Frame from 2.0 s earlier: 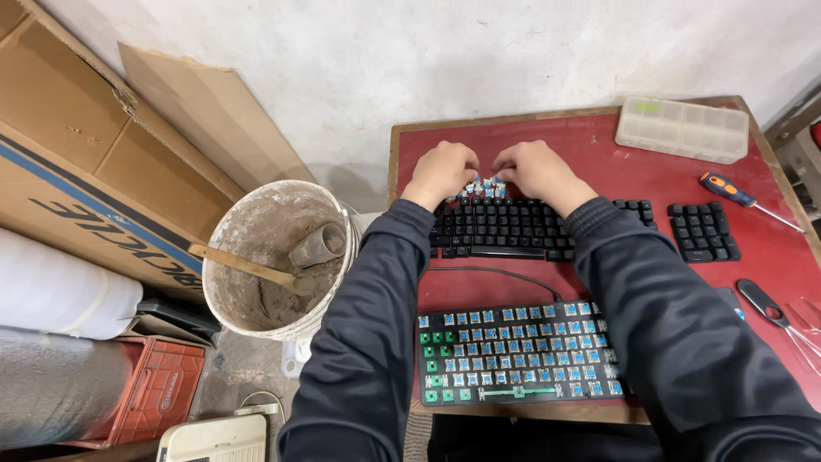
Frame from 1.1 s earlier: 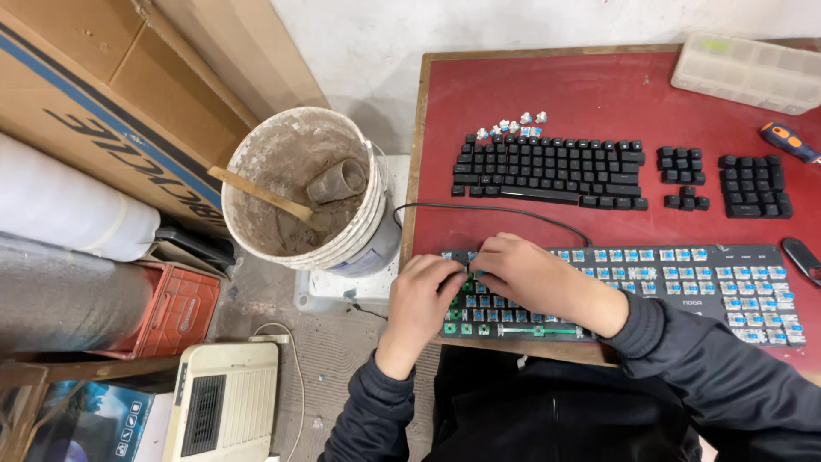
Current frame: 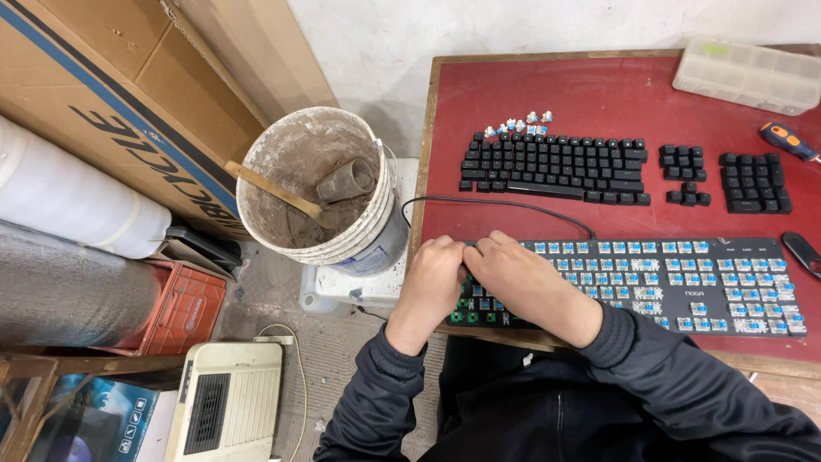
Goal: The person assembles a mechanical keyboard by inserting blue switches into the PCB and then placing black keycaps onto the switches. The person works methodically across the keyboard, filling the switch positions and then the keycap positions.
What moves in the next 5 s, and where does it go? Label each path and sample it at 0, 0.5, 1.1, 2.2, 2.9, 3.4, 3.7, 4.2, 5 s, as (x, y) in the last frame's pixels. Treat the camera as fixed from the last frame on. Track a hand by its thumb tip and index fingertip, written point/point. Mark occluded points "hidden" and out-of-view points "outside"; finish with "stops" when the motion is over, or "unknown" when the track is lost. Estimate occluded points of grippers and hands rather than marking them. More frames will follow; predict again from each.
blue keyboard switch: (546, 117) (546, 117) (546, 117) (545, 117) (583, 130) (488, 267) (470, 275) stops
blue keyboard switch: (531, 117) (531, 117) (531, 117) (531, 117) (488, 189) (453, 247) (448, 265) (446, 264) (455, 264)
left hand: (461, 269)/(458, 271) (461, 275)/(468, 262) (477, 268)/(473, 261) (492, 180)/(493, 180) (510, 109)/(525, 112) (456, 250)/(461, 238) (448, 270)/(451, 262) (448, 265)/(447, 259) (450, 269)/(449, 266)
right hand: (499, 267)/(484, 268) (505, 260)/(494, 260) (492, 250)/(490, 251) (553, 114)/(550, 109) (570, 140)/(572, 129) (489, 272)/(488, 269) (473, 281)/(471, 275) (473, 278)/(466, 274) (469, 274)/(470, 277)

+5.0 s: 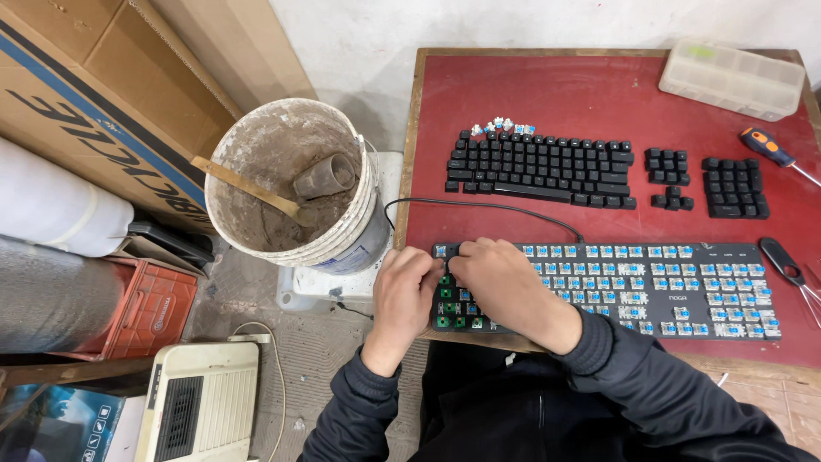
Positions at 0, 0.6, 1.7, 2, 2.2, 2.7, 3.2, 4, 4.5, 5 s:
blue keyboard switch: (518, 130) (518, 130) (525, 121) (509, 148) (499, 166) (472, 214) (442, 266) stops
blue keyboard switch: hidden hidden (504, 86) (429, 238) (414, 270) (432, 292) (446, 292) hidden hidden hidden
left hand: (442, 269)/(441, 267) (444, 200)/(449, 197) (506, 89)/(512, 79) (430, 243)/(438, 228) (417, 278)/(418, 259) (435, 296)/(436, 282) (448, 295)/(450, 288) (442, 300)/(450, 296) (438, 295)/(442, 301) (439, 297)/(441, 303)
right hand: (462, 274)/(463, 277) (479, 195)/(480, 197) (525, 124)/(532, 122) (454, 270)/(457, 268) (446, 282)/(450, 280) (443, 279)/(450, 281) (482, 225)/(481, 227) (453, 272)/(448, 278) (448, 278)/(444, 276) (445, 279)/(453, 282)

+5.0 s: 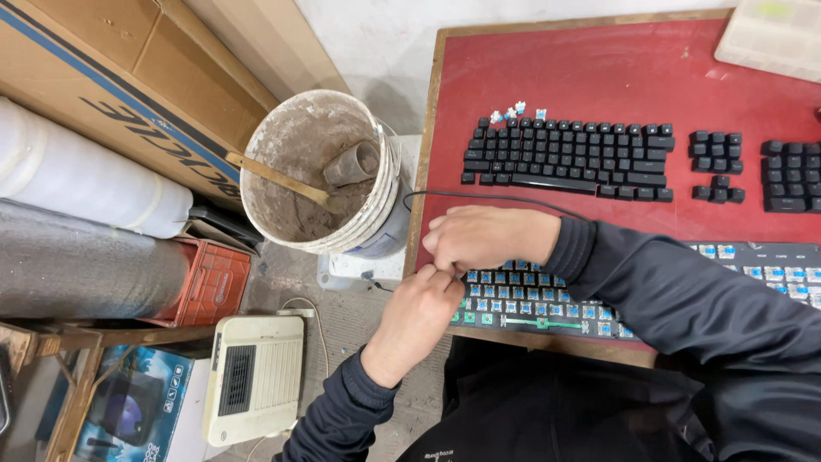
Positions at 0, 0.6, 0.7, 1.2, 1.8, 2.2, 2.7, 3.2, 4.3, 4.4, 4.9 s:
blue keyboard switch: (520, 107) (512, 105) (508, 109) (501, 188) (491, 306) (499, 302) (495, 304) (467, 317) hidden hidden (467, 316)
blue keyboard switch: (495, 117) (495, 117) (490, 115) (478, 191) (460, 301) (459, 297) (462, 304) (461, 305) (459, 301) (458, 302) (452, 300)
left hand: (448, 291)/(450, 297) (476, 120)/(481, 113) (486, 112)/(492, 106) (491, 99)/(492, 95) (462, 303)/(460, 297) (456, 301)/(457, 296) (461, 304)/(459, 296) (461, 307)/(459, 300) (454, 303)/(457, 298) stops
right hand: (454, 273)/(462, 276) (518, 97)/(513, 95) (512, 103)/(504, 99) (521, 131)/(518, 120) (491, 310)/(490, 296) (496, 308)/(496, 297) (495, 308)/(494, 296) (468, 321)/(469, 313) (465, 311)/(469, 308) (463, 313)/(469, 311) (477, 324)/(478, 316)

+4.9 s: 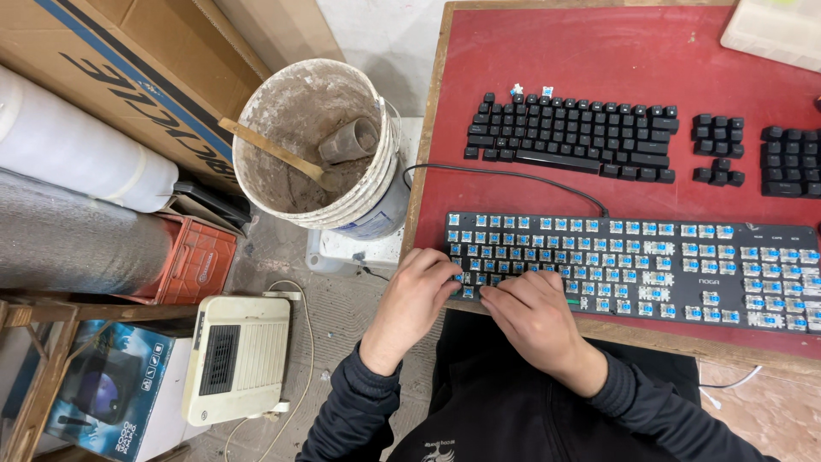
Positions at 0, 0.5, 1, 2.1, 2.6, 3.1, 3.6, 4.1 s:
blue keyboard switch: (516, 90) (516, 90) (516, 90) (511, 88) (509, 67) (460, 297) stops
left hand: (456, 283)/(459, 273) (460, 282)/(463, 288) (466, 281)/(462, 293) (494, 75)/(511, 83) (502, 70)/(510, 67) (462, 301)/(463, 292) (456, 297)/(457, 285) (455, 300)/(463, 287)
right hand: (483, 299)/(483, 291) (494, 296)/(492, 293) (497, 298)/(494, 296) (501, 302)/(500, 305) (503, 298)/(503, 301) (512, 301)/(510, 299) stops

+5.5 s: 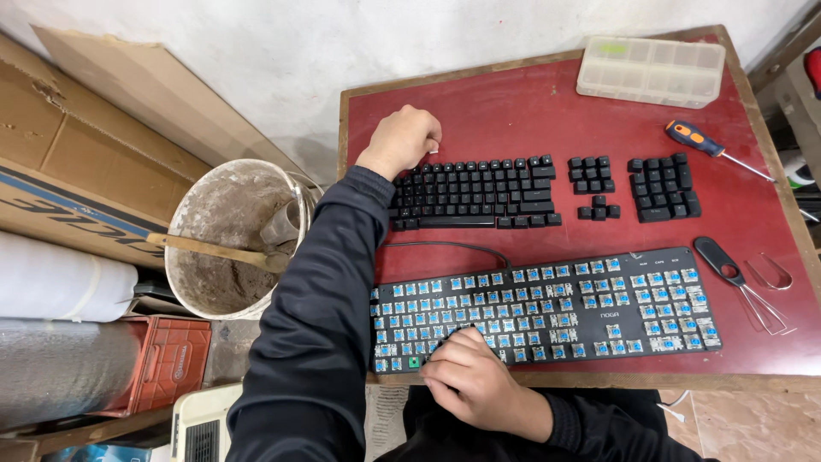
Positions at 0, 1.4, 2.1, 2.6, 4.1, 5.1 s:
blue keyboard switch: (432, 148) hidden hidden hidden (405, 358) (405, 358)
long black keycap: (693, 204) (693, 204) (693, 204) (693, 204) (698, 213) (694, 357)
left hand: (429, 144)/(431, 151) (414, 364)/(414, 360) (419, 372)/(413, 363) (419, 378)/(409, 366) (536, 386)/(528, 342) (513, 344)/(504, 318)
right hand: (424, 374)/(425, 378) (717, 365)/(717, 364) (680, 321)/(671, 313) (683, 326)/(671, 317) (694, 225)/(711, 225) (703, 380)/(692, 366)

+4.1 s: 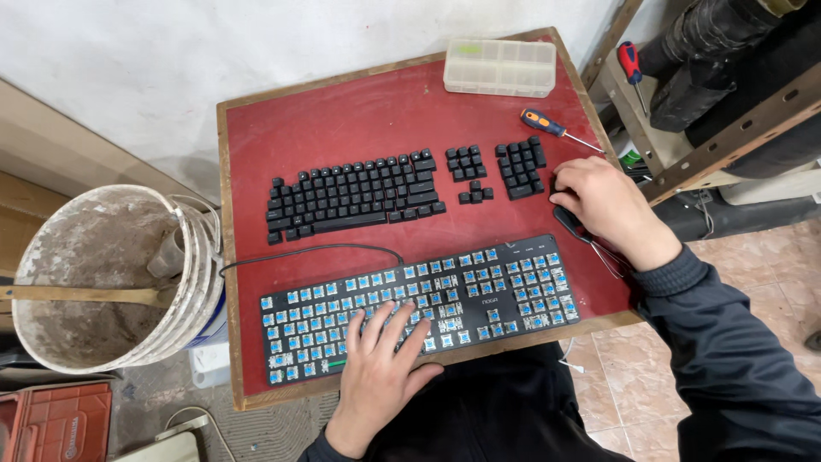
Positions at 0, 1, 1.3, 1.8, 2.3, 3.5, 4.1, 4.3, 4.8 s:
long black keycap: (554, 187) (563, 311) stops
left hand: (441, 367)/(427, 326) (412, 330)/(401, 307) (423, 335)/(405, 305) (438, 336)/(428, 320) (433, 333)/(427, 324) (440, 331)/(430, 322) (440, 331)/(430, 325) (440, 330)/(431, 324) (475, 349)/(442, 318)
right hand: (554, 198)/(566, 196) (573, 329)/(564, 319) (575, 328)/(568, 314) (572, 334)/(562, 321) (571, 335)/(562, 322) (571, 339)/(564, 326) (569, 332)/(566, 326) (567, 335)/(564, 327) (572, 331)/(565, 321)

